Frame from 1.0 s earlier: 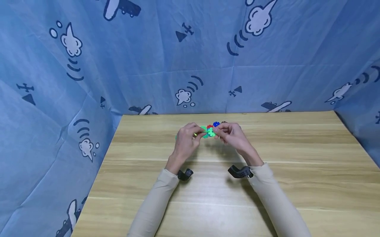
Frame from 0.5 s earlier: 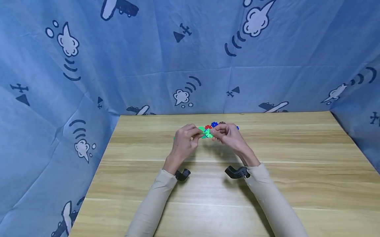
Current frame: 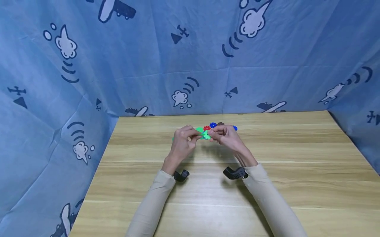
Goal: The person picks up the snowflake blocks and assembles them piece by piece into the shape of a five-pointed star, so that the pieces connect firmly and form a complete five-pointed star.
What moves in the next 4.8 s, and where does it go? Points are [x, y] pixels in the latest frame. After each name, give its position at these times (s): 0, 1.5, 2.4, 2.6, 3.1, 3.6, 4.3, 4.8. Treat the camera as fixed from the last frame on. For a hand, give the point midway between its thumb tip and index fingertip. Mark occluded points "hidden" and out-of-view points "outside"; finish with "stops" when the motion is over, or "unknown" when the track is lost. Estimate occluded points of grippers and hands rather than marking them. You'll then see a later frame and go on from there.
green snowflake block cluster: [204, 135] [188, 137] [173, 141] stops
left hand: [208, 135] [192, 137] [175, 150] [176, 146] [195, 136] [203, 134] stops
right hand: [215, 134] [220, 132] [242, 127] [241, 127] [239, 129] [239, 131] [239, 133] [237, 135]

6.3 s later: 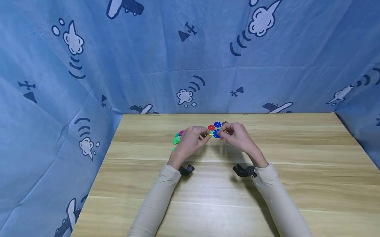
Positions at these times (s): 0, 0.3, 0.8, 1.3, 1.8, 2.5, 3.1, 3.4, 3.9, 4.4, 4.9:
yellow snowflake block: [211, 134] [211, 132] [210, 130] [211, 132] [209, 127] [207, 126] [207, 128] [207, 128] [208, 129] stops
blue snowflake block: [216, 134] [217, 132] [217, 130] [217, 132] [215, 127] [212, 126] [213, 127] [213, 127] [214, 129] [214, 130] hidden
yellow snowflake block: [229, 130] [229, 130] [229, 130] [229, 130] [229, 130] [230, 132] [231, 136] [229, 130] [221, 126] [216, 128] [214, 129]
left hand: [217, 137] [217, 135] [217, 131] [217, 132] [215, 130] [212, 130] [213, 130] [213, 130] [214, 131] stops
right hand: [225, 134] [225, 132] [225, 130] [225, 132] [230, 125] [236, 133] [238, 137] [237, 133] [230, 126] [225, 128] [223, 130]

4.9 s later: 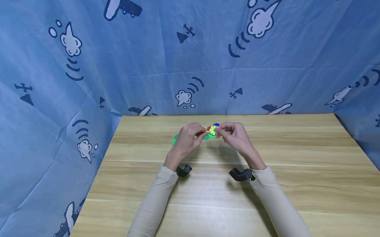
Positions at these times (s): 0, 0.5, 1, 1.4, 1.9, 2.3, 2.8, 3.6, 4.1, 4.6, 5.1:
yellow snowflake block: [208, 132] [207, 133] [208, 133] [209, 134] [210, 135] [209, 135] [211, 136] [189, 137] [185, 149] stops
blue snowflake block: hidden hidden hidden hidden hidden hidden hidden [195, 139] [190, 149] stops
yellow snowflake block: [213, 130] [212, 131] [212, 131] [213, 133] [214, 134] [214, 134] [215, 135] [194, 134] [188, 146] stops
left hand: [214, 134] [213, 134] [214, 134] [213, 135] [215, 137] [214, 137] [216, 137] [195, 137] [188, 149] [190, 143] [197, 136]
right hand: [222, 131] [221, 133] [221, 133] [221, 133] [222, 136] [222, 137] [223, 137] [226, 131] [227, 133] [228, 133] [231, 133]

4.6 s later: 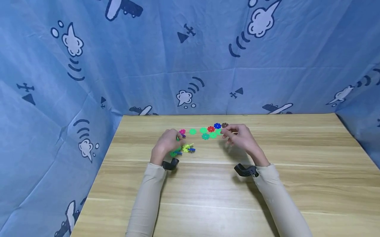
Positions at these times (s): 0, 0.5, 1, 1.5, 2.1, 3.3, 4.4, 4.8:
dark green snowflake block: [205, 136] [205, 136] [205, 136] [205, 136] hidden [205, 132] [210, 124] [211, 124]
light green snowflake block: [218, 132] [218, 132] [218, 132] [222, 133] [222, 133] [220, 133] [216, 124] [216, 124]
left hand: [191, 143] [198, 135] [202, 136] [214, 135] [212, 137] [213, 133] [215, 125] [216, 124]
right hand: [228, 133] [232, 133] [225, 131] [228, 133] [230, 134] [228, 135] [224, 124] [224, 124]

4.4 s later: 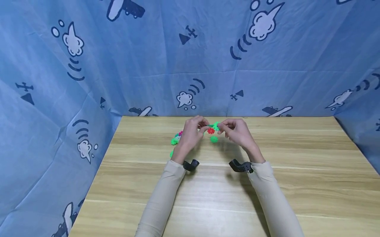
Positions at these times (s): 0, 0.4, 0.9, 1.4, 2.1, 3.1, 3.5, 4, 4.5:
dark green snowflake block: [210, 126] [211, 126] [209, 124] [207, 123] [200, 118] [200, 119] [201, 120] [203, 121] [206, 123]
light green snowflake block: [216, 126] [216, 126] [214, 124] [212, 124] [206, 118] [205, 120] [206, 122] [208, 123] [210, 125]
light green snowflake block: [193, 133] [193, 133] [193, 133] [193, 133] [193, 133] [199, 136] [208, 133] [216, 120] [214, 121]
left hand: [216, 126] [216, 126] [215, 124] [212, 124] [206, 120] [206, 121] [208, 123] [211, 124] [212, 125]
right hand: [224, 126] [224, 126] [221, 124] [220, 125] [210, 134] [207, 138] [214, 136] [222, 122] [220, 123]

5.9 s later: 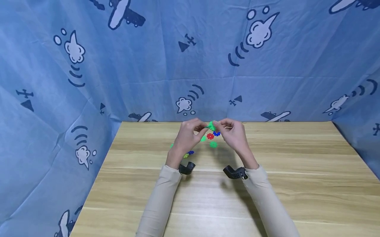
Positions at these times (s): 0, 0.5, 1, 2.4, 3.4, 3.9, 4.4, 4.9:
dark green snowflake block: [208, 127] [206, 127] [203, 129] [199, 129] [202, 133] [201, 128] stops
light green snowflake block: [213, 145] [213, 145] [213, 145] [218, 142] [218, 128] [216, 126] [215, 126] [213, 128]
right hand: [220, 125] [221, 125] [219, 127] [226, 140] [226, 128] [225, 126] [223, 127] [222, 128]

